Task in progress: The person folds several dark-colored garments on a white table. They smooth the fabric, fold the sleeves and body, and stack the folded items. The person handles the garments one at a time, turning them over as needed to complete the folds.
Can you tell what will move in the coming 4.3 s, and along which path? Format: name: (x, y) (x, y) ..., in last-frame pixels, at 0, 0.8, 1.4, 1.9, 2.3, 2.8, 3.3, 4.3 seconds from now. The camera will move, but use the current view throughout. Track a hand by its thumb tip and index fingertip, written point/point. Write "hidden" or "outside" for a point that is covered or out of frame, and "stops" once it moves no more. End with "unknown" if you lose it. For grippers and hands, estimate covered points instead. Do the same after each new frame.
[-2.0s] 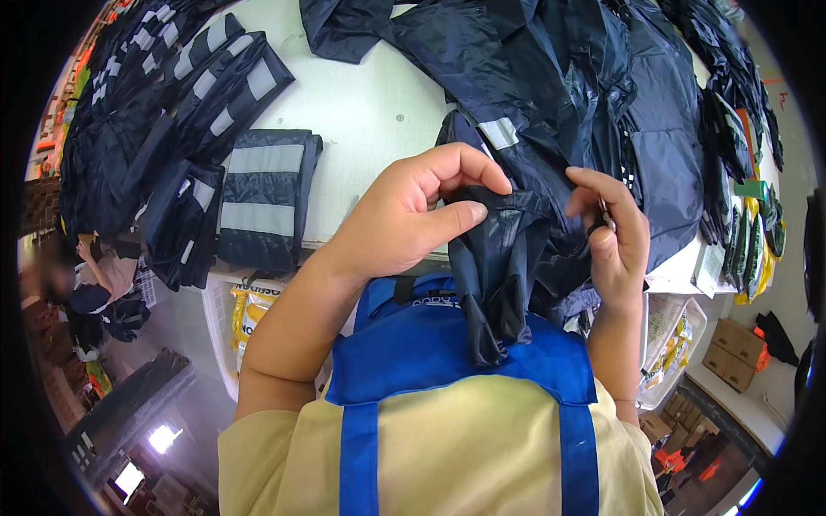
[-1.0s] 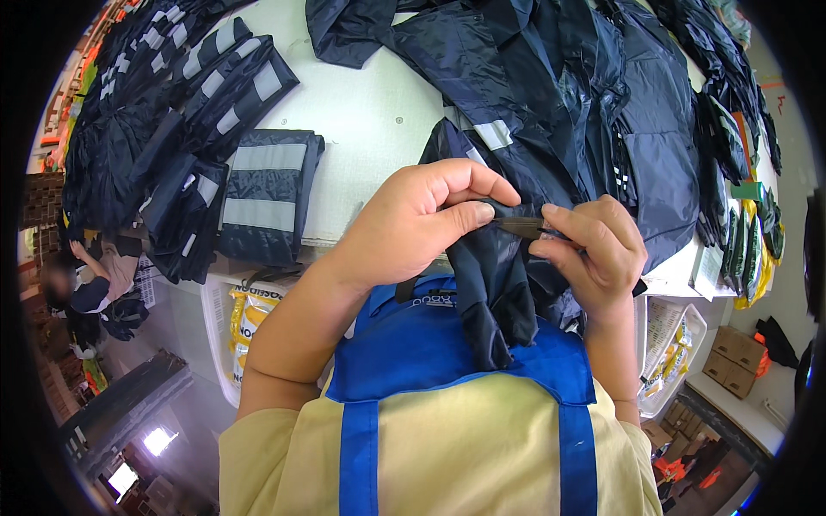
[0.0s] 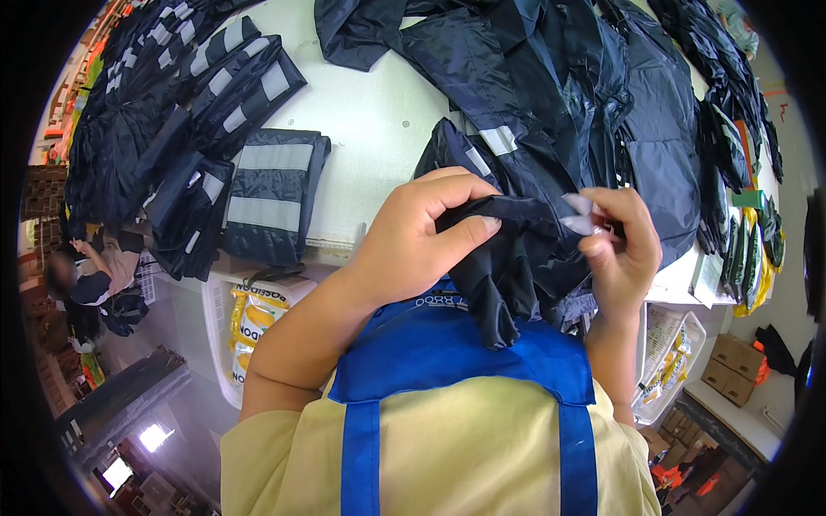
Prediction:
navy rain jacket with reflective stripes: (536, 155) (544, 160) (527, 140) (530, 129) (527, 126) (507, 156) (501, 169) (518, 157)
metal thread snips: (587, 217) (597, 204) (636, 255) (634, 192) (588, 166) (527, 245) (531, 128) (619, 164)
left hand: (490, 224)/(498, 216) (500, 235)/(511, 228) (547, 285)/(539, 226) (505, 204)/(519, 190) (504, 195)/(495, 125) (181, 137)/(196, 115) (438, 162)/(429, 142) (476, 134)/(472, 115)
right hand: (566, 248)/(584, 198) (578, 230)/(588, 190) (592, 239)/(606, 227) (589, 178)/(600, 186) (547, 149)/(575, 169) (532, 248)/(526, 227) (529, 134)/(542, 136) (609, 171)/(606, 170)

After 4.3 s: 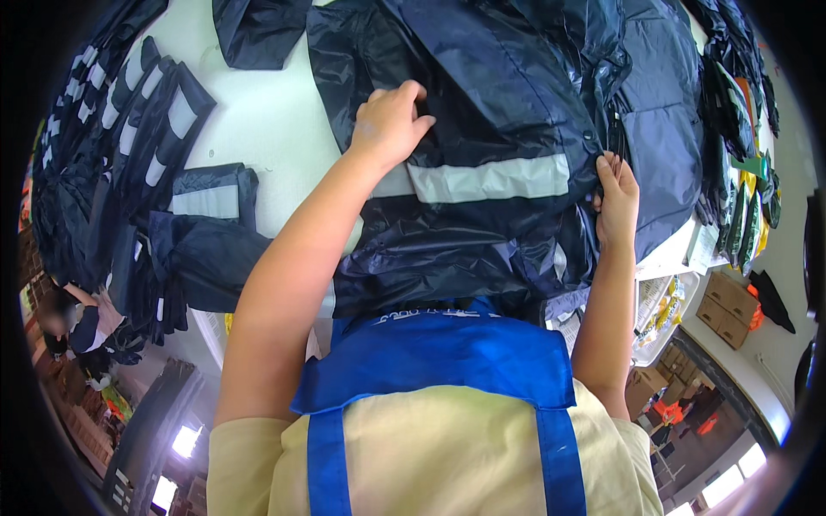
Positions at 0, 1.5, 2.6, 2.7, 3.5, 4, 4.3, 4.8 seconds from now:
navy rain jacket with reflective stripes: (484, 148) (394, 115) (365, 138) (373, 128) (384, 210) (396, 203) (420, 195) (463, 188)
metal thread snips: (614, 152) (388, 157) (392, 243) (386, 244) (415, 201) (420, 219) (527, 94) (485, 83)
left hand: (428, 123)/(421, 99) (310, 246)/(320, 144) (291, 223)/(275, 169) (306, 233)/(285, 175) (300, 255)/(306, 192) (312, 271)/(320, 207) (295, 280)/(288, 198) (304, 302)/(334, 261)
right hand: (601, 161)/(597, 157) (347, 185)/(350, 137) (343, 211)/(307, 194) (354, 215)/(315, 195) (404, 233)/(407, 171) (394, 252)/(409, 198) (487, 109)/(482, 110) (434, 119)/(426, 83)

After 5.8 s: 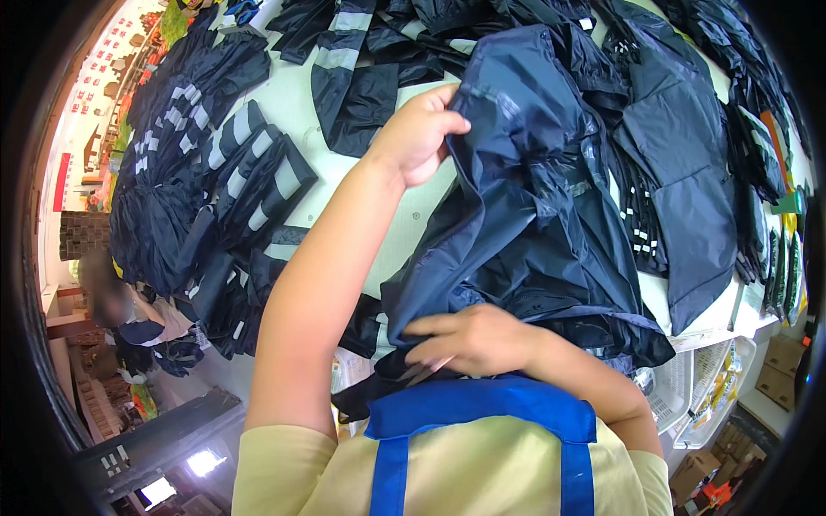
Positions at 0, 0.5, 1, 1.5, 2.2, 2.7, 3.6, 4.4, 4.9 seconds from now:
navy rain jacket with reflective stripes: (529, 219) (501, 216) (464, 228) (493, 225) (538, 220) (536, 219) stops
metal thread snips: (427, 369) (629, 175) (598, 214) (732, 266) (646, 228) (590, 209) (565, 177) stops
left hand: (467, 125)/(486, 95) (424, 244)/(444, 173) (243, 58)/(252, 22) (254, 135)/(264, 109) (548, 149)/(555, 111) (527, 196)/(530, 157) (547, 156)/(544, 153) (545, 148)/(542, 150) (545, 149)/(542, 150)
right hand: (440, 365)/(422, 356) (618, 170)/(603, 168) (599, 215)/(592, 216) (702, 266)/(718, 247) (718, 180)/(716, 186) (583, 212)/(588, 203) (558, 180)/(569, 171) stops

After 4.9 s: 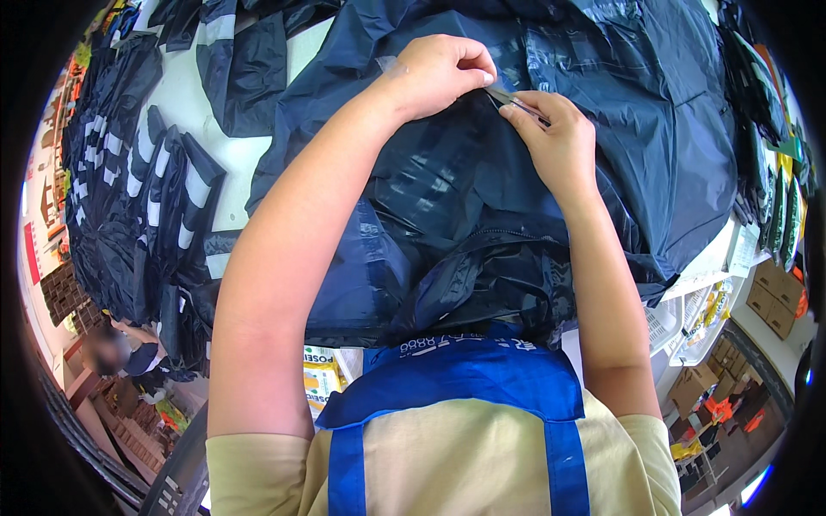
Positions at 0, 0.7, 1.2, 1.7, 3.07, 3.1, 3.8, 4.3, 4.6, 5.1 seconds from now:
navy rain jacket with reflective stripes: (478, 168) (478, 157) (444, 197) (409, 202) (408, 351) (410, 370) (416, 387) (411, 401) stops
metal thread snips: (516, 104) (663, 61) (470, 291) (531, 169) (620, 352) (619, 358) (554, 433) (554, 382) (534, 389) (545, 381)
left hand: (487, 77)/(484, 79) (201, 400)/(190, 380) (445, 200)/(451, 145) (426, 166)/(415, 110) (495, 377)/(510, 337) (496, 387)/(508, 348) (468, 393)/(469, 388) (470, 412)/(465, 392) (477, 418)/(471, 398) (477, 416)/(473, 398)
right hand: (507, 111)/(521, 101) (660, 60)/(644, 57) (483, 295)/(474, 291) (539, 173)/(529, 167) (554, 362)/(564, 333) (566, 359)/(580, 329) (535, 413)/(526, 436) (540, 391)/(569, 377) (526, 394)/(562, 392) (533, 393)/(564, 374)

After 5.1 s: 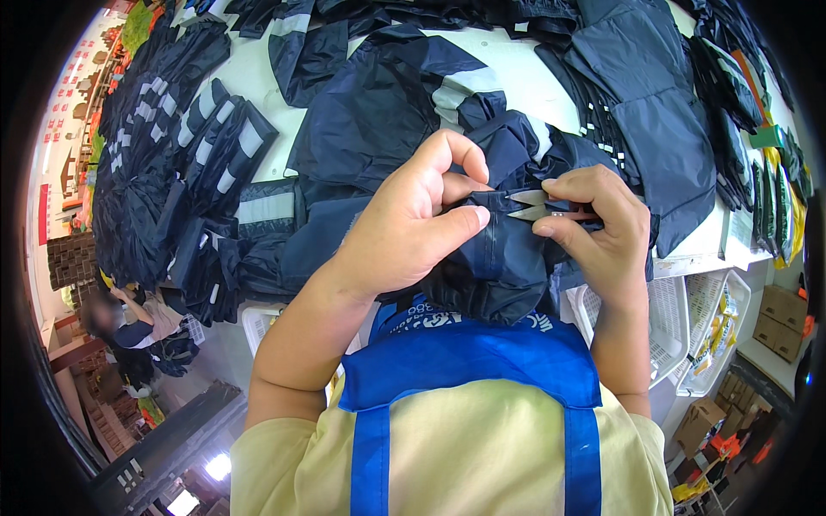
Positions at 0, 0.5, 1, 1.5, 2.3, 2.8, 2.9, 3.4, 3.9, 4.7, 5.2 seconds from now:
navy rain jacket with reflective stripes: (432, 187) (435, 190) (439, 184) (471, 173) (467, 178) (429, 183) (423, 180) (394, 185) (380, 206) (402, 188) (382, 200)
metal thread snips: (542, 206) (535, 208) (584, 175) hidden hidden hidden hidden hidden hidden hidden hidden
left hand: (486, 219)/(481, 180) (489, 220)/(486, 176) (495, 225)/(492, 178) (485, 158)/(481, 138) (428, 105)/(445, 39) (345, 168)/(346, 175) (349, 161)/(345, 161) (370, 180)/(359, 152) (381, 294)/(357, 284) (373, 264)/(358, 264) (347, 263)/(343, 263)
right hand: (534, 227)/(555, 193) (531, 226)/(550, 198) (566, 210)/(547, 153) (526, 213)/(557, 178) (635, 93)/(631, 85) (644, 64)/(660, 53) (565, 64)/(564, 42) (402, 143)/(396, 133) (366, 169)/(352, 162) (391, 265)/(382, 242) (389, 263)/(385, 250)

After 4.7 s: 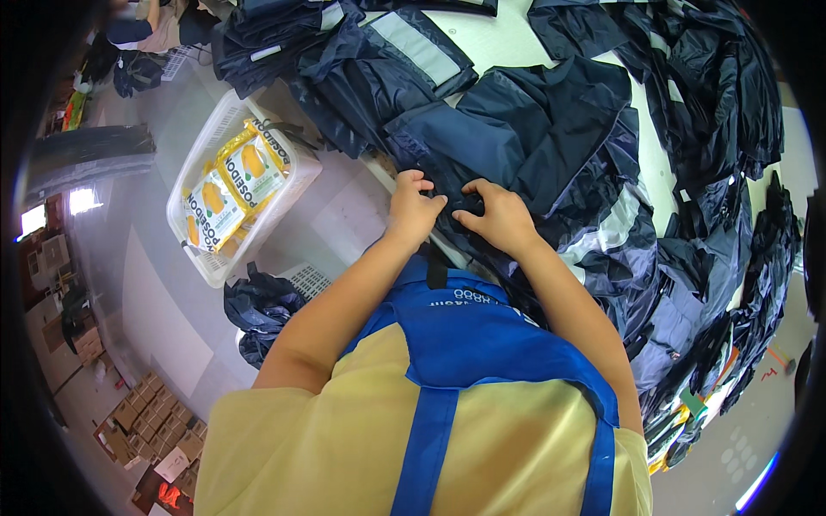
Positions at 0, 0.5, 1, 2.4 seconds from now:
navy rain jacket with reflective stripes: (536, 181) (535, 181) (564, 198) (582, 205)
left hand: (440, 195)/(424, 177) (450, 183)/(446, 179) (535, 205)/(538, 199) (557, 234)/(560, 229)
right hand: (461, 217)/(471, 190) (474, 219)/(479, 206) (574, 223)/(571, 211) (589, 233)/(593, 208)

